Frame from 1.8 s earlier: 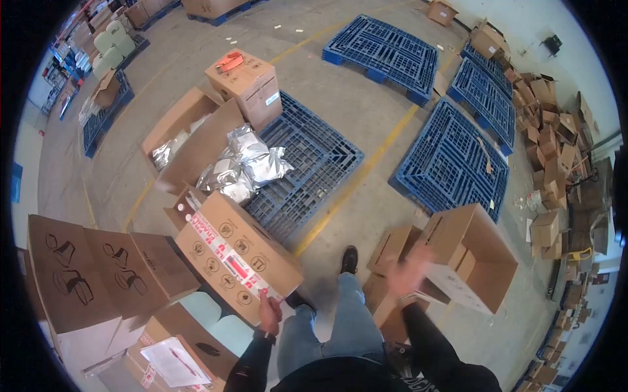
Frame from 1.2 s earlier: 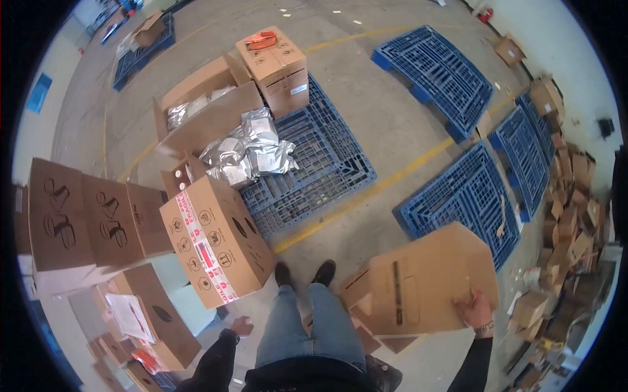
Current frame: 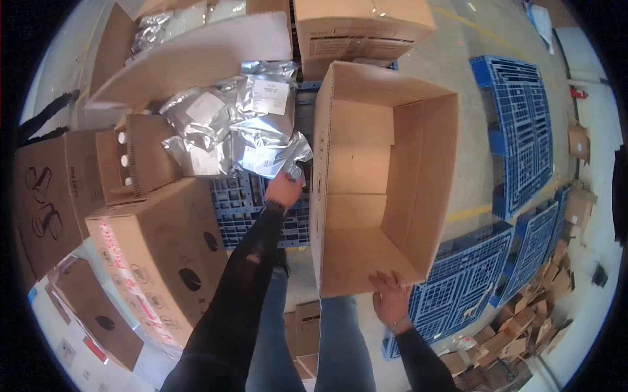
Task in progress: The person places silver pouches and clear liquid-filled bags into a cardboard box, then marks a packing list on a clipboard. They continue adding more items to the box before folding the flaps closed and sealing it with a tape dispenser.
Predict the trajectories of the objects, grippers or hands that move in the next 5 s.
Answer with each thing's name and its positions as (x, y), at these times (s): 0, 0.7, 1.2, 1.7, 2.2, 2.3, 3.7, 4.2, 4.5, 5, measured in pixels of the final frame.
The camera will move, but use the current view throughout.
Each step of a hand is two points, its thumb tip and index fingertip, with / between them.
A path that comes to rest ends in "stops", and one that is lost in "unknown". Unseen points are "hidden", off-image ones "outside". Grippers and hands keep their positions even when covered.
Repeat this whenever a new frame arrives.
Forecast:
open empty cardboard box: (383, 181) (406, 174) (384, 183) (372, 181) stops
silver foil pouch: (270, 152) (299, 271) (383, 197) (351, 207) (351, 207) (350, 207) (345, 203) stops
silver foil pouch: (267, 102) (267, 102) (267, 102) (267, 102) (267, 102) (267, 102) (345, 159) (349, 156) (355, 159) (355, 159)
silver foil pouch: (199, 114) (199, 114) hidden hidden hidden hidden (207, 115) (205, 113) (206, 138) (360, 172)
left hand: (300, 178)/(288, 180) (318, 314)/(317, 305) (339, 250)/(310, 225) (318, 239)/(310, 222) (299, 215)/(296, 200) (282, 156)/(269, 151) (203, 143)/(187, 137) (207, 123)/(215, 133) (184, 157)/(182, 153) (352, 94)/(334, 63)
right hand: (375, 293)/(372, 280) (327, 294)/(348, 243) (374, 216)/(379, 210) (327, 214)/(334, 185) (316, 215)/(324, 186) (316, 212)/(321, 187) (356, 168)/(368, 152) (335, 170)/(357, 142) (342, 173)/(379, 139) (411, 167)/(416, 168)

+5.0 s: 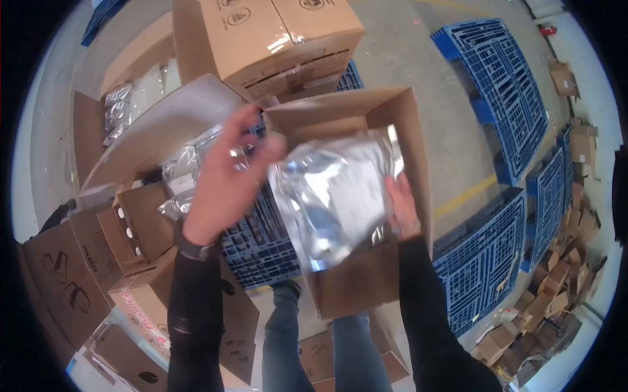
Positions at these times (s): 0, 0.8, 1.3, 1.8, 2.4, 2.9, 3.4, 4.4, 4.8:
silver foil pouch: (339, 196) (339, 140) (322, 146) stops
silver foil pouch: (182, 203) (196, 208) (188, 188) (343, 237) (359, 226) (351, 238) stops
silver foil pouch: (244, 173) (244, 173) (244, 173) (244, 173) (223, 161) (200, 207) (212, 283) (349, 184) (362, 182)
silver foil pouch: (182, 169) (182, 169) (182, 169) (182, 169) (182, 169) (182, 169) (182, 169) (182, 169) (181, 188)
left hand: (275, 150)/(257, 118) (201, 213)/(212, 208) (237, 262)/(214, 247) (247, 269)/(241, 259) (216, 173)/(228, 175) (195, 230)/(196, 232) (246, 355)/(250, 346) (209, 209)/(216, 214) (194, 196)/(203, 198)
right hand: (386, 178)/(395, 174) (320, 160)/(326, 137) (281, 253)/(281, 151) (367, 245)/(353, 217) (337, 256)/(328, 236) (309, 243)/(314, 220) (232, 289)/(231, 254) (337, 206)/(334, 171) (343, 208)/(342, 174)

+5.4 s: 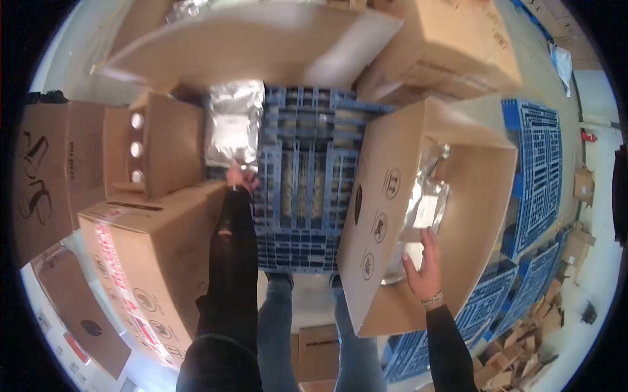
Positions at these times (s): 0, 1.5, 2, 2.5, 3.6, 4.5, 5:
open empty cardboard box: (424, 216) (424, 216) (422, 217) (423, 218) (437, 216) stops
silver foil pouch: (427, 206) (427, 206) (427, 206) (420, 221) hidden hidden hidden
silver foil pouch: (234, 125) (443, 167) (430, 169) stops
left hand: (232, 158)/(243, 162) (382, 289)/(375, 285) (389, 292)/(374, 276) (380, 292)/(364, 276) outside/(166, 388) unknown
right hand: (406, 257)/(424, 232) (425, 165)/(443, 142) (412, 174)/(435, 147) (390, 231)/(403, 200) (350, 336)/(368, 309) unknown

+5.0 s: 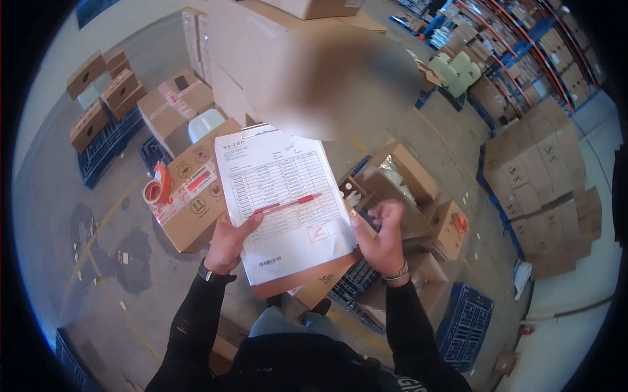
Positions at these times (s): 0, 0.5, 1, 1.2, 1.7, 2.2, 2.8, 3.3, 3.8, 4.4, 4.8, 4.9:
clipboard with packing list: (285, 208) (346, 240) (369, 257) (366, 257) (295, 226) (389, 275) (414, 300) (416, 296) (417, 299) (450, 326) (455, 354) (456, 363)
red pen: (286, 204) (477, 252) (471, 289) (473, 288) (464, 304) (403, 337) (404, 334) (404, 331) (422, 310) (453, 346) (454, 374) (454, 383)
left hand: (260, 217)/(258, 197) (304, 257)/(301, 226) (316, 281)/(312, 236) (313, 282)/(307, 234) (271, 253)/(256, 224) (383, 288)/(374, 277) (408, 308)/(405, 305) (407, 303)/(403, 300) (412, 301)/(409, 297) (545, 324)/(561, 311) unknown
right hand: (354, 222)/(362, 211) (441, 240)/(444, 235) (441, 249)/(442, 262) (452, 244)/(449, 262) (459, 295)/(454, 295) (398, 330)/(393, 337) (396, 332)/(392, 336) (397, 330)/(393, 335) (414, 312)/(406, 312) (443, 342)/(439, 340) (449, 368)/(447, 366) (450, 377)/(450, 374)

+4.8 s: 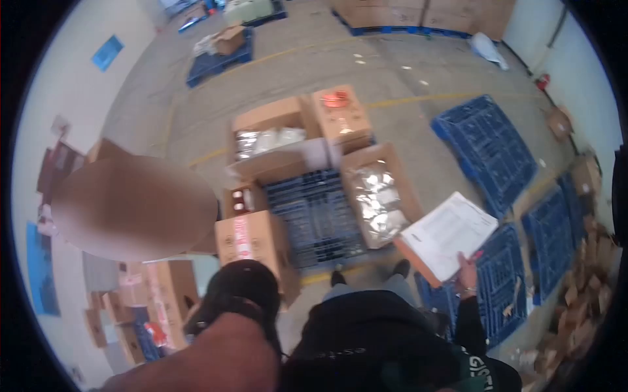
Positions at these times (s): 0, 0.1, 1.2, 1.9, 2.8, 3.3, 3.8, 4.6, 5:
clipboard with packing list: (447, 238) (462, 244) (484, 215) hidden (419, 64) (367, 20) (362, 11) (360, 28) (359, 67)
red pen: (473, 258) (487, 264) (507, 214) hidden (433, 46) (376, 5) outside (339, 12) (378, 62)
right hand: (462, 253)/(462, 248) (477, 259)/(478, 251) (498, 219)/(494, 217) (461, 144)/(457, 145) (431, 52)/(428, 58) (377, 11)/(372, 16) outside/(341, 5) (346, 12)/(339, 13) (375, 54)/(370, 59)

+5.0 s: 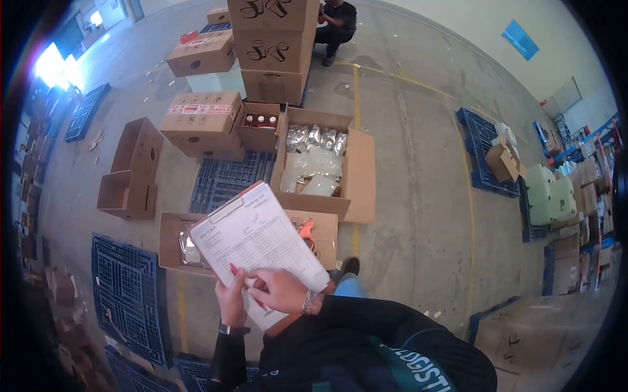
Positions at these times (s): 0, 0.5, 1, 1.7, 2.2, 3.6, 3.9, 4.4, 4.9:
clipboard with packing list: (260, 255) (251, 299) (284, 331) (288, 350) (278, 324) (284, 344) (282, 333) (284, 328) (286, 325)
red pen: (246, 284) (269, 322) (284, 343) (292, 360) (279, 337) (287, 354) (286, 345) (283, 336) (287, 336)
clear liquid-filled bag: (327, 163) (326, 159) (320, 160) (188, 245) stops
clear liquid-filled bag: (320, 186) (320, 186) (320, 186) (320, 186) (320, 186) (320, 186) (320, 186) (322, 188) (251, 178)
left hand: (240, 272)/(236, 263) (246, 304)/(238, 309) (276, 335)/(272, 340) (282, 353)/(278, 357) (280, 331)/(270, 335) (280, 347)/(277, 351) (281, 336)/(276, 341) (288, 328)/(279, 339) (282, 328)/(280, 334)
right hand: (257, 286)/(256, 275) (334, 170)/(339, 174) (322, 159)/(325, 161) (185, 214)/(185, 209) (311, 152)/(317, 152) (218, 275)/(213, 275) (243, 200)/(240, 199) (321, 187)/(327, 193) (272, 183)/(269, 181)

